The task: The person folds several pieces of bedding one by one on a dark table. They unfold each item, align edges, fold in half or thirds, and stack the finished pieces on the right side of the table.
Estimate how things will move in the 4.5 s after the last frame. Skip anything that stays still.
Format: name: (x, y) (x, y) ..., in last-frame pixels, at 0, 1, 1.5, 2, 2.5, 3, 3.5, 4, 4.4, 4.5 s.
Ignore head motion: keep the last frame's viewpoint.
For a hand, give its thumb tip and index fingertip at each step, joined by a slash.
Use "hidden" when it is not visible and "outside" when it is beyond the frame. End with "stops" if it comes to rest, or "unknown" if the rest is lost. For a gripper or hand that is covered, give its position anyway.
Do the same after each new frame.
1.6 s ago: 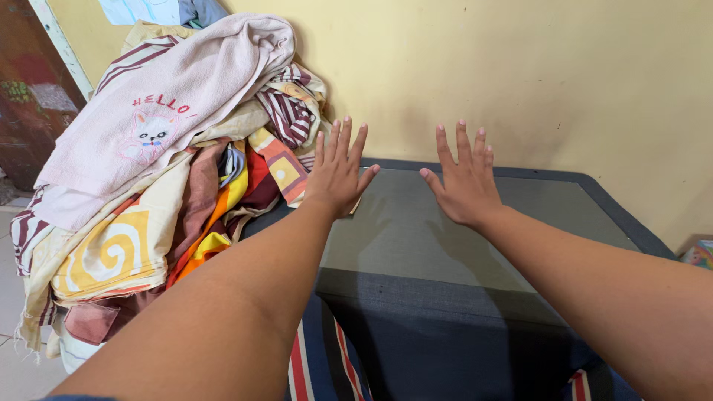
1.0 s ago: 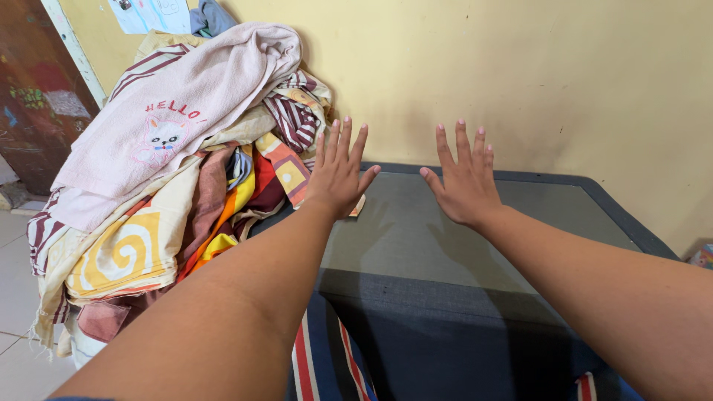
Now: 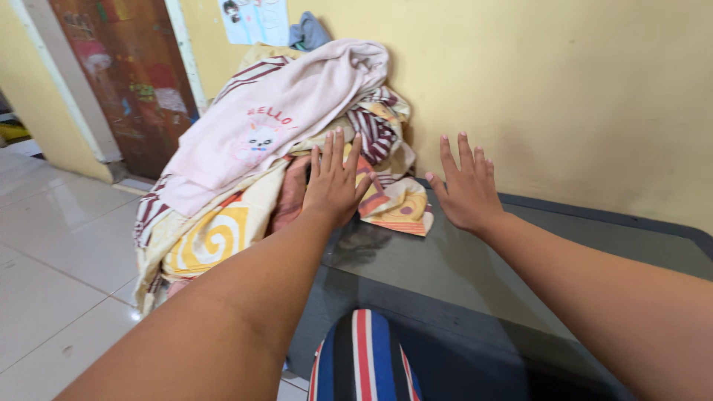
pale pink towel with bunny embroidery: (273, 117) (232, 134) (299, 123) (450, 152) (592, 252) (598, 230) (575, 216) (515, 219) (515, 198) (499, 214)
left hand: (372, 176)/(355, 135) (270, 113)/(265, 112) (406, 149)/(406, 154) (443, 186)/(444, 130) (654, 203)/(642, 233) (612, 138)/(656, 157) (557, 154)/(561, 169) (393, 103)/(394, 100) (384, 44)/(362, 31) (387, 32)/(364, 24)
right hand: (430, 176)/(444, 137) (343, 132)/(342, 141) (422, 130)/(403, 134) (623, 95)/(589, 102) outside/(708, 191) (683, 159)/(661, 186) (693, 155)/(653, 156) outside outside outside

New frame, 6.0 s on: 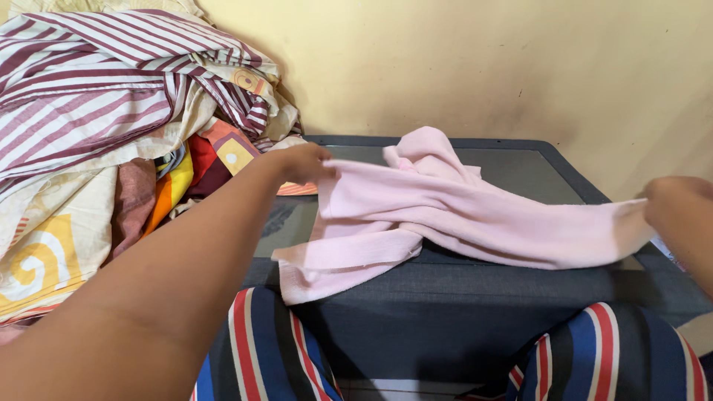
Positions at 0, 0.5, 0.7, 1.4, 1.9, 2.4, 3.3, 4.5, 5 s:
pale pink towel with bunny embroidery: (429, 212) (410, 211) (407, 212) (410, 212) (402, 187) (402, 193) (417, 193) (502, 174) (518, 173)
left hand: (340, 176)/(334, 173) (356, 132)/(364, 134) (357, 130)/(366, 133) (371, 156)/(379, 161) (364, 102)/(373, 103) (375, 100)/(384, 100) (400, 61)/(400, 65) (458, 135)/(459, 114) (488, 151)/(481, 136)
right hand: (619, 97)/(605, 98) (461, 184)/(463, 179) (450, 173)/(456, 166) (409, 162)/(421, 180) (403, 63)/(396, 65) (401, 116)/(396, 129) (415, 65)/(404, 68) (623, 1)/outside (654, 35)/(632, 32)

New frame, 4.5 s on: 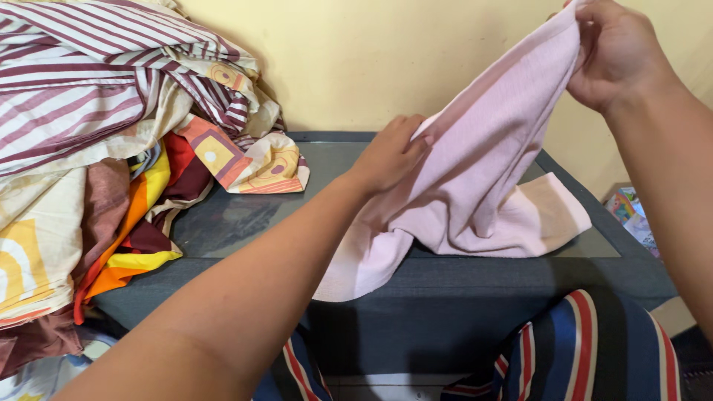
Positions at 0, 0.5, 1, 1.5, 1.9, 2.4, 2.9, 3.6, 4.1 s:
pale pink towel with bunny embroidery: (474, 178) (489, 177) (481, 185) (426, 156) (447, 216) (434, 207) (425, 170) (424, 165) (393, 195)
left hand: (430, 141)/(431, 120) (457, 157)/(452, 141) (432, 155)/(426, 163) (286, 63)/(269, 50) (411, 245)/(421, 228) (357, 217)/(357, 205) (285, 161)/(289, 141) (286, 131)/(275, 106) (283, 94)/(268, 99)
right hand: (580, 15)/(576, 11) (609, 47)/(590, 43) (616, 35)/(608, 32) (595, 43)/(592, 35) (601, 104)/(596, 99) (612, 99)/(606, 94) (622, 51)/(613, 49) (654, 44)/(638, 50) (503, 213)/(511, 171)

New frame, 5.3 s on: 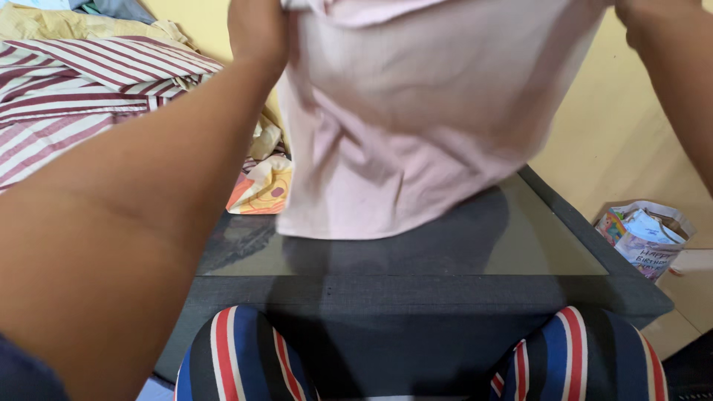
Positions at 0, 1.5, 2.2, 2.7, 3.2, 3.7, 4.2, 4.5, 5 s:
pale pink towel with bunny embroidery: (412, 111) (434, 249) (441, 244) (439, 229) (442, 240) (435, 135) (422, 159) (392, 204) (404, 181)
left hand: (281, 7)/outside (311, 216)/(306, 228) (296, 214)/(277, 215) (262, 168)/(265, 173) (292, 199)/(298, 223) (252, 38)/(282, 60) (237, 78)/(248, 99) (244, 135)/(243, 152) (226, 114)/(232, 132)
right hand: (577, 67)/(572, 62) (542, 232)/(540, 247) (561, 217)/(548, 230) (590, 183)/(577, 193) (582, 229)/(568, 240) (671, 62)/(639, 65) (630, 93)/(610, 97) (537, 204)/(527, 207) (580, 134)/(566, 141)

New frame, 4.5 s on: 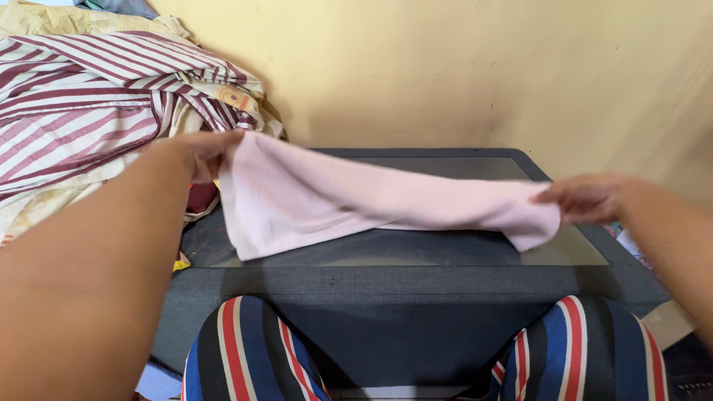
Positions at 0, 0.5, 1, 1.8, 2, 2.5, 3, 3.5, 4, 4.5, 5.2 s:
pale pink towel with bunny embroidery: (390, 198) (401, 175) (424, 139) (426, 150) (426, 155) (424, 174) (422, 100) (416, 217) (412, 235) (410, 243) (410, 252)
left hand: (241, 132)/(240, 149) (221, 110)/(228, 128) (203, 45)/(204, 51) (238, 76)/(237, 60) (239, 90)/(243, 71) (237, 127)/(225, 125) (232, 99)/(228, 92) (250, 248)/(255, 248) (278, 199)/(274, 192) (294, 195)/(295, 183) (297, 204)/(301, 190)
right hand: (535, 195)/(525, 199) (577, 123)/(563, 132) (633, 38)/(627, 22) (623, 69)/(620, 55) (627, 76)/(621, 64) (620, 100)/(609, 104) (631, 77)/(619, 74) (581, 251)/(586, 260) (559, 205)/(556, 206) (508, 205)/(506, 193) (518, 192)/(522, 192)

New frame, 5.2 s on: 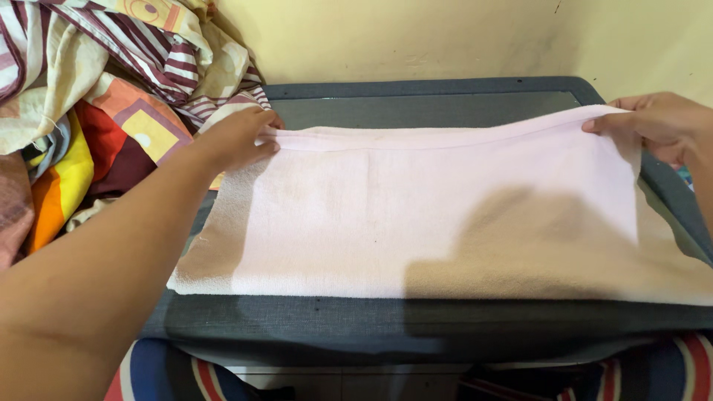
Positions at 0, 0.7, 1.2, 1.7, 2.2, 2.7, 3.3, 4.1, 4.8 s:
pale pink towel with bunny embroidery: (429, 209) (433, 202) (423, 196) (441, 194) (493, 192) (514, 188) (516, 192) (468, 200) (501, 190)
left hand: (276, 149)/(281, 129) (273, 123)/(268, 114) (260, 129)/(232, 97) (260, 196)/(214, 191) (344, 114)/(331, 87) (427, 185)/(396, 141) (400, 204)/(367, 149) (534, 197)/(515, 153) (474, 182)/(430, 143)
right hand: (591, 126)/(594, 124) (619, 118)/(608, 113) (564, 122)/(585, 88) (380, 181)/(391, 141) (427, 116)/(406, 137) (451, 152)/(453, 126) (469, 185)/(463, 152) (470, 125)/(457, 132) (533, 165)/(566, 185)

